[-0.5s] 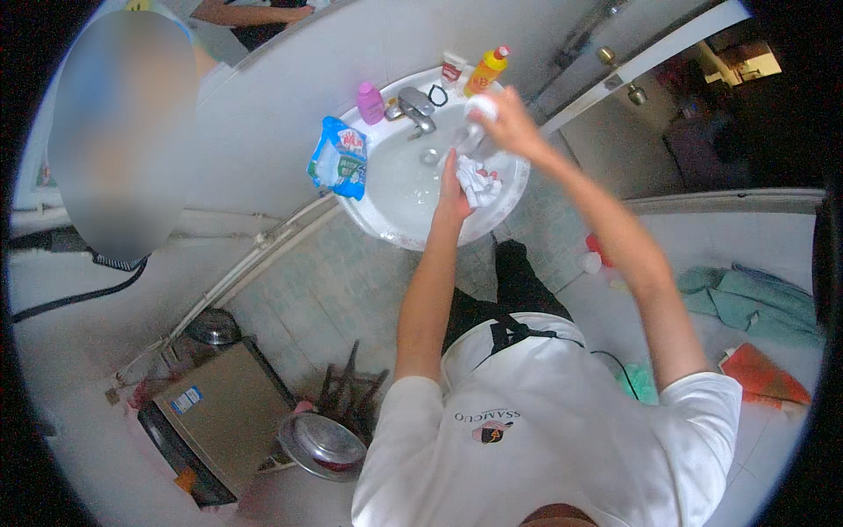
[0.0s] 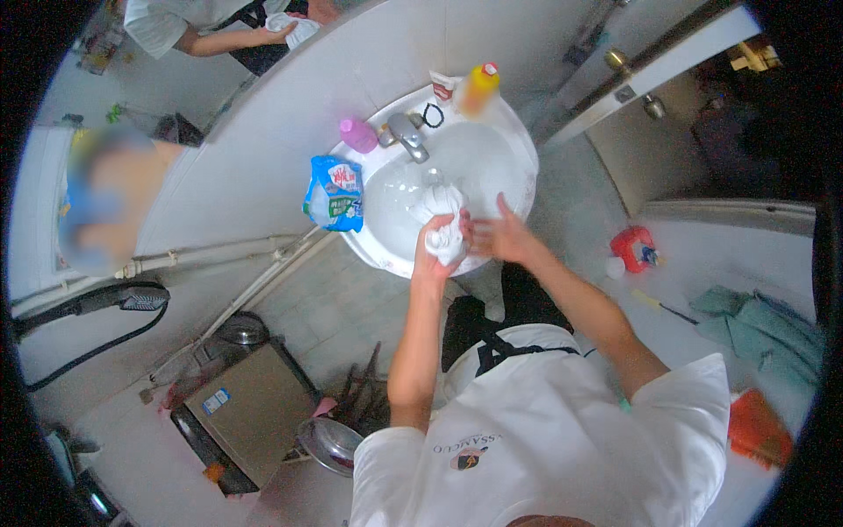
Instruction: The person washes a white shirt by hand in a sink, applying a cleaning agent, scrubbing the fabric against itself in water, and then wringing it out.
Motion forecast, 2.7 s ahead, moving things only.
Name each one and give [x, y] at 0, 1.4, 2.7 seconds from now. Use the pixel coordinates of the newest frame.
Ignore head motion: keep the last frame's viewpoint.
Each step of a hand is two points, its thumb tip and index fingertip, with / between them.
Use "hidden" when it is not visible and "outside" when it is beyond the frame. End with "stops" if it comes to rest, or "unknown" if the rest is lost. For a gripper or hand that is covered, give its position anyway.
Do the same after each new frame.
white shirt: [444, 224] [444, 208] [451, 198]
left hand: [447, 215]/[462, 209] [427, 208]/[451, 206] [451, 223]/[433, 205]
right hand: [500, 196]/[474, 212] [476, 164]/[453, 183] [444, 159]/[449, 164]

